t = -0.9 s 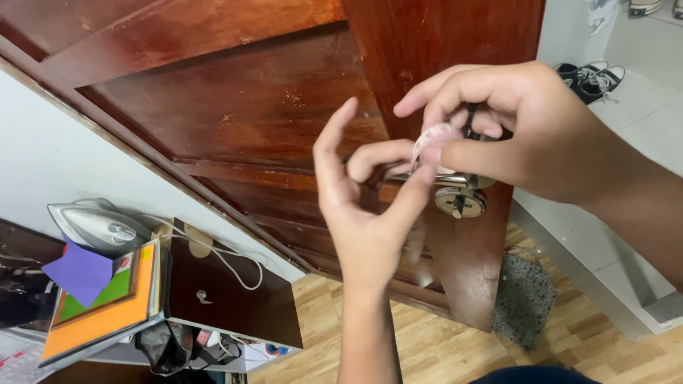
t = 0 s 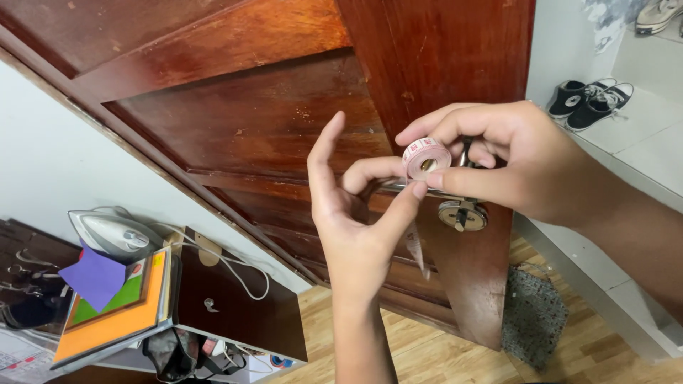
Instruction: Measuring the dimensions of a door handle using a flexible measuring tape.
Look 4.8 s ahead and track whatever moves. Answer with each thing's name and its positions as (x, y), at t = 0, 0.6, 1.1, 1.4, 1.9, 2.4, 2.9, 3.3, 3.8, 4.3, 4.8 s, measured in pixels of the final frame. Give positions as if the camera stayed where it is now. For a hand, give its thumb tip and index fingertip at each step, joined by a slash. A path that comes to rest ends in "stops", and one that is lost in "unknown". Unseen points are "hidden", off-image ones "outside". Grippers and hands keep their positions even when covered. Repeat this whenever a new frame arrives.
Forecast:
pink measuring tape: (427, 161) (447, 171) (422, 178) (413, 180) (418, 173) (413, 174) (421, 179) (429, 174) (419, 184) (422, 196) (415, 215)
left hand: (421, 185)/(341, 118) (428, 187)/(349, 114) (414, 194)/(344, 132) (420, 179)/(335, 104) (437, 193)/(354, 120) (424, 193)/(345, 136) (406, 193)/(323, 143) (413, 197)/(406, 184) (331, 195)/(332, 194) (231, 206)/(225, 207) (402, 233)/(398, 212)
right hand: (437, 180)/(418, 164) (444, 188)/(436, 185) (430, 183)/(423, 171) (435, 202)/(427, 189) (427, 193)/(415, 175) (424, 194)/(415, 175) (433, 202)/(425, 184) (436, 195)/(427, 180) (434, 192)/(424, 194) (454, 210)/(446, 214) (426, 229)/(420, 220)

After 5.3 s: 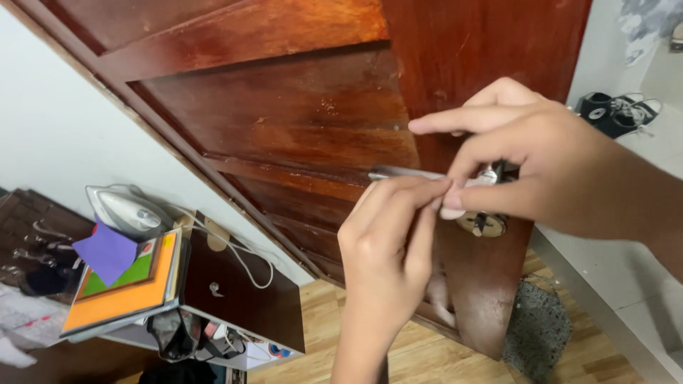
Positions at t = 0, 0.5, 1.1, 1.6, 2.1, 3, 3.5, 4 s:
pink measuring tape: (451, 204) (440, 161) (445, 164) (435, 161) (394, 167) (423, 177) (432, 147) (471, 177)
left hand: (433, 202)/(440, 182) (430, 179)/(422, 160) (430, 177)/(426, 162) (420, 170)/(416, 154) (378, 177)/(375, 163) (409, 191)/(404, 181) (418, 159)/(408, 128) (452, 177)/(460, 152)
right hand: (455, 205)/(453, 192) (451, 170)/(443, 157) (458, 178)/(443, 164) (436, 172)/(427, 160) (411, 169)/(399, 160) (433, 183)/(424, 178) (463, 187)/(454, 167) (465, 154)/(464, 123)

